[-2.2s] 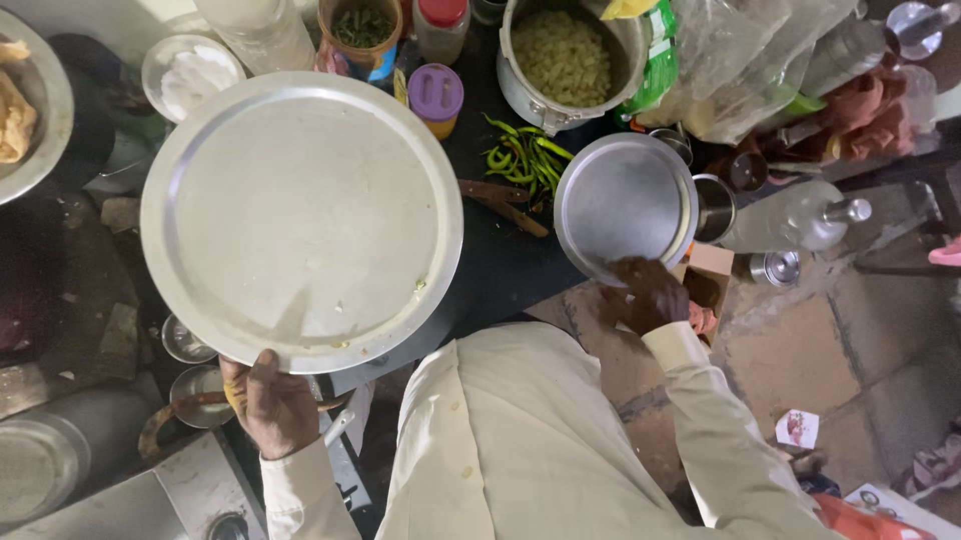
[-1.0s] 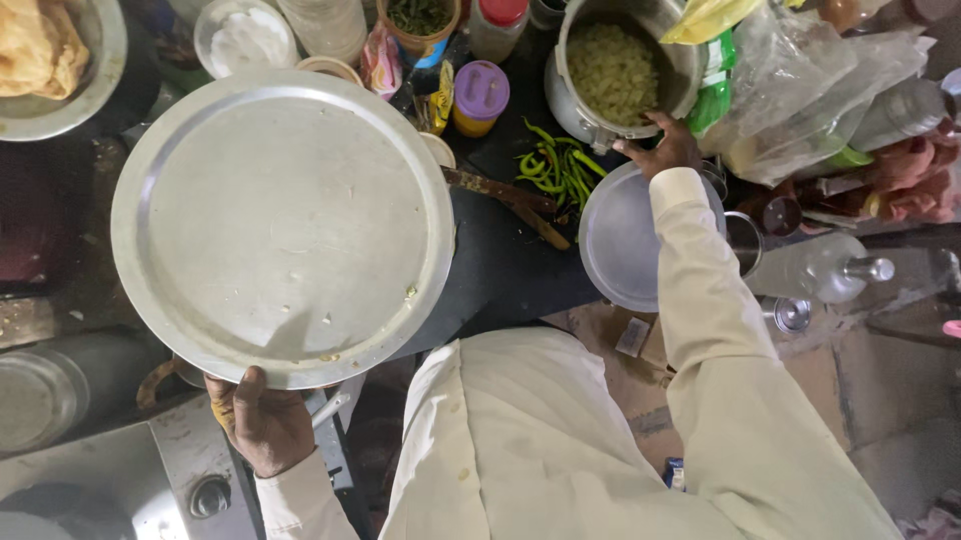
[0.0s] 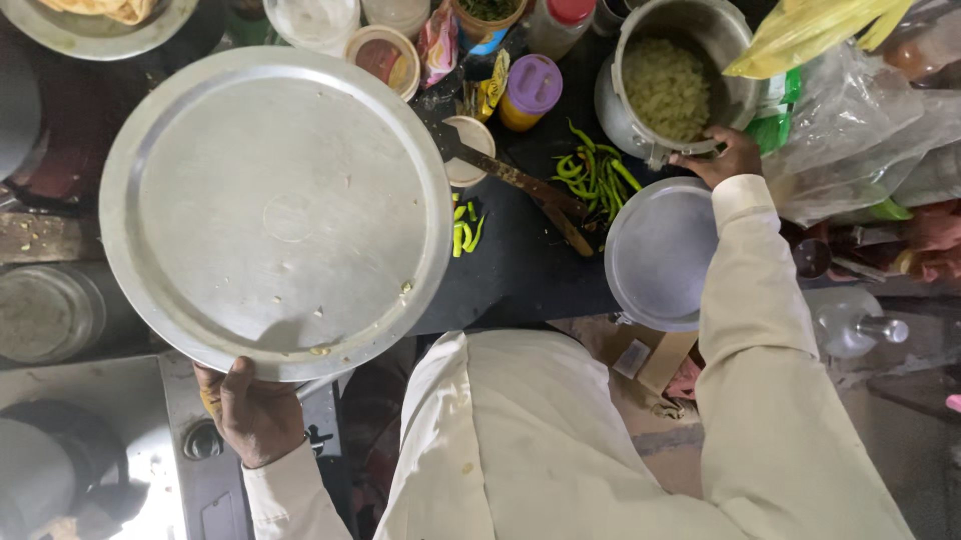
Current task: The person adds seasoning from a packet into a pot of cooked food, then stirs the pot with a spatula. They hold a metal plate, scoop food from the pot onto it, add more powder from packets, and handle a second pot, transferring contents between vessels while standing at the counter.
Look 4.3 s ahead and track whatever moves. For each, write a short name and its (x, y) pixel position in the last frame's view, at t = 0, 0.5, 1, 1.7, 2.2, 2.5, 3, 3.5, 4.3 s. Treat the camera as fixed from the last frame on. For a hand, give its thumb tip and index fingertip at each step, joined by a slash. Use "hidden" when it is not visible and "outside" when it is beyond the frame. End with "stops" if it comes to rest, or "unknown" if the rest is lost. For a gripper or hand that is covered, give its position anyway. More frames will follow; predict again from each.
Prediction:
large round metal plate: (276, 214) (293, 235) (288, 225) (256, 219) (278, 202) (288, 203) (290, 206) (274, 217) (207, 124)
aluminium pressure cooker pot: (679, 79) (675, 70) (667, 91) (664, 99) (664, 99) (664, 99) (664, 99) (669, 90) (674, 82)
small round metal plate: (676, 253) (676, 253) (676, 253) (675, 270) (697, 263) (700, 262) (681, 248) stops
left hand: (244, 368)/(210, 334) (252, 375)/(230, 348) (242, 369)/(220, 342) (210, 366)/(185, 338) (221, 344)/(199, 320) (229, 345)/(203, 316) (229, 348)/(206, 319) (214, 357)/(186, 330) (167, 307)/(133, 280)
right hand: (665, 155)/(698, 129) (660, 132)/(686, 121) (655, 159)/(681, 130) (573, 224)/(613, 190) (613, 286)/(652, 239) (612, 292)/(657, 243) (582, 203)/(630, 176) (596, 147)/(670, 131) (626, 115)/(662, 132)

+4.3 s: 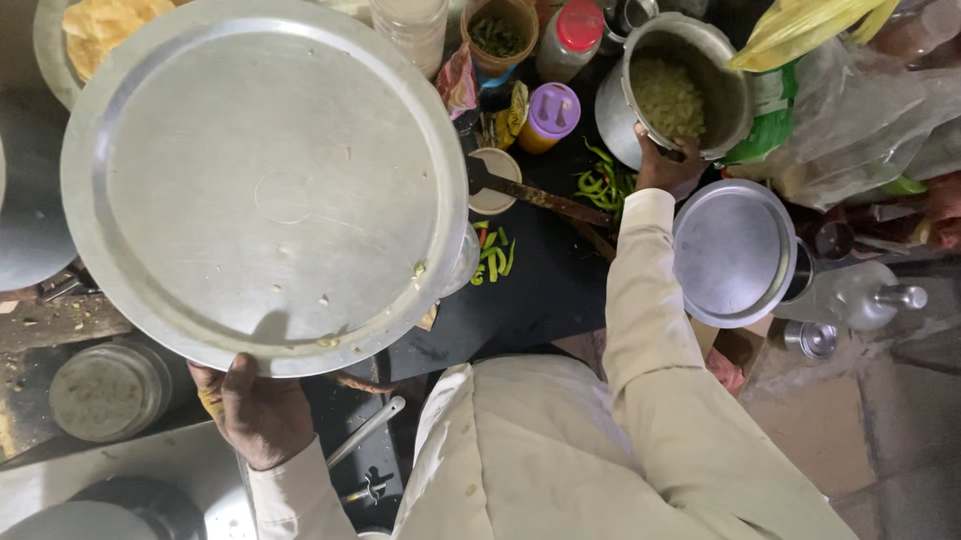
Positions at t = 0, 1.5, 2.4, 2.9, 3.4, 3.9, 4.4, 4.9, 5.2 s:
large round metal plate: (264, 186) (289, 221) (232, 288) (223, 291) (213, 298) (209, 310) (268, 315) (242, 335) (213, 351)
aluminium pressure cooker pot: (679, 90) outside hidden hidden outside outside outside (37, 294) (516, 237)
left hand: (245, 366)/(210, 343) (262, 349)/(249, 328) (232, 413)/(230, 400) (224, 415)/(223, 400) (225, 425)/(222, 413) (222, 437)/(214, 413) (271, 436)/(266, 413) (259, 462)/(238, 449) (249, 478)/(222, 467)
right hand: (636, 126)/(672, 137) (501, 135)/(524, 78) unknown

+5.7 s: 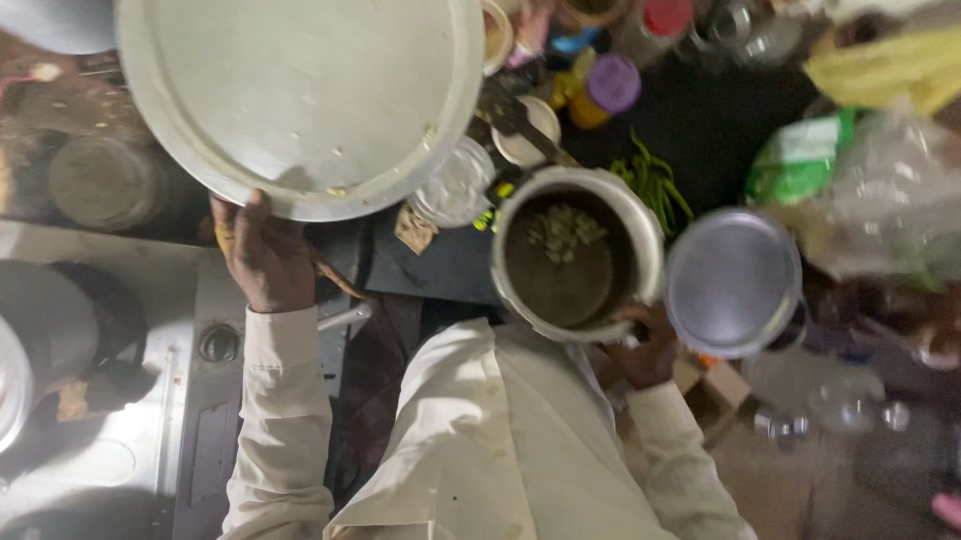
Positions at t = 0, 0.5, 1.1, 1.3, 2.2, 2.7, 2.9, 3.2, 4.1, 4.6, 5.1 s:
large round metal plate: (300, 63) (378, 134) (580, 191) (704, 268) (732, 285) (740, 283) stops
aluminium pressure cooker pot: (575, 255) (559, 276) (554, 339) (554, 339) (567, 280) (567, 279) (564, 282) (551, 280) (547, 263) (560, 262) (572, 248)
left hand: (261, 205)/(236, 170) (323, 257)/(306, 225) (489, 272)/(494, 247) (585, 291)/(589, 272) (511, 250)/(516, 218) (540, 234)/(547, 203) (528, 242)/(551, 207) (499, 256)/(518, 215) (496, 248)/(509, 218) (515, 252)/(545, 215) (563, 229)/(563, 201)
right hand: (593, 336)/(614, 318) (571, 341)/(593, 324) (722, 329)/(705, 296) (737, 368)/(755, 352) (745, 378)/(759, 371) (583, 264)/(589, 243) (542, 230)/(554, 217) (508, 315)/(503, 293) (510, 279)/(503, 256) (526, 266)/(535, 242) (524, 219)/(505, 205)

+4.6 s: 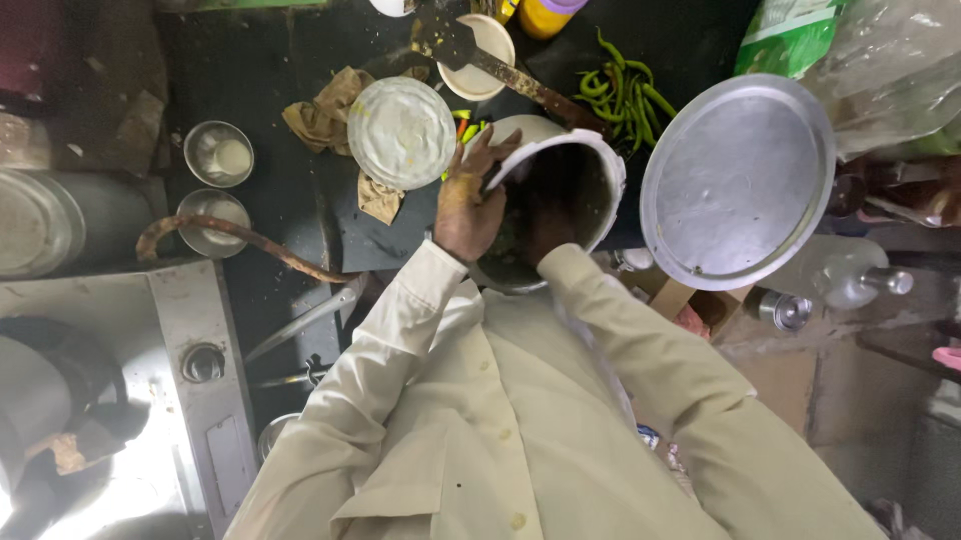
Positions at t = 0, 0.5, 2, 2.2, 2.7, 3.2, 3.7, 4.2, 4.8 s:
aluminium pressure cooker pot: (541, 202) (551, 184) (471, 223) (481, 187) (506, 192) (513, 204) (519, 210) (529, 213) (534, 215)
left hand: (490, 199)/(514, 152) (538, 163)/(532, 131) (426, 137)/(426, 115) (428, 132)/(434, 117) (443, 153)/(447, 140) (443, 171)/(446, 154) (454, 178)/(457, 157) (473, 187)/(463, 165) (481, 190)/(471, 168)
right hand: (506, 209)/(512, 180) (493, 158)/(470, 147) unknown

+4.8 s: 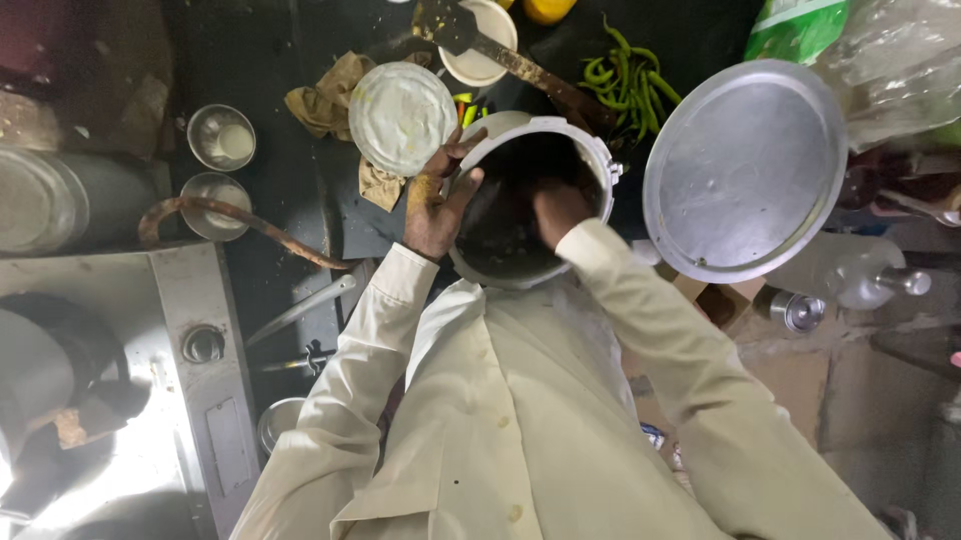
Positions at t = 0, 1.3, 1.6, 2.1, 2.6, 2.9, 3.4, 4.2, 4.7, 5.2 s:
aluminium pressure cooker pot: (530, 199) (538, 198) (541, 200) (537, 195) (524, 170) (524, 160) (511, 170) (503, 189) (514, 201) (515, 203)
left hand: (477, 175)/(467, 152) (486, 169)/(479, 153) (498, 172)/(501, 155) (492, 153)/(493, 131) (467, 124)/(463, 109) (468, 109)/(461, 99) (457, 110)/(451, 97) (451, 139)/(450, 132) (446, 170)/(449, 153) (444, 172)/(446, 153)
right hand: (533, 205)/(532, 209) (504, 246)/(489, 222) (498, 241)/(491, 224) (485, 250)/(470, 235) (513, 267)/(505, 244) (533, 243)/(527, 233) (400, 23)/(392, 25) (474, 103)/(473, 102) (491, 244)/(488, 234) (471, 262)/(459, 250)

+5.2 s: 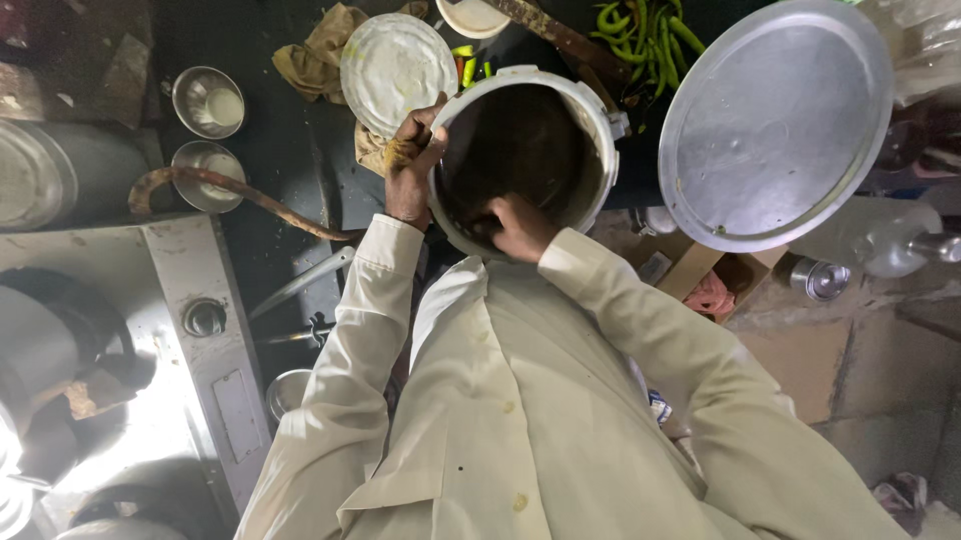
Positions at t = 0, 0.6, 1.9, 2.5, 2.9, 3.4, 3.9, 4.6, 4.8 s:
large round metal plate: (775, 126) (775, 126) (775, 126) (775, 126) (779, 126) (781, 127) (798, 128) outside outside
aluminium pressure cooker pot: (521, 165) (515, 151) (533, 97) (506, 156) (515, 149) (529, 176) (524, 176) outside outside
left hand: (443, 132)/(445, 111) (438, 119)/(434, 100) (442, 107)/(434, 70) (449, 144)/(445, 93) (442, 147)/(435, 90) (448, 197)/(437, 126) (443, 205)/(421, 129) outside outside

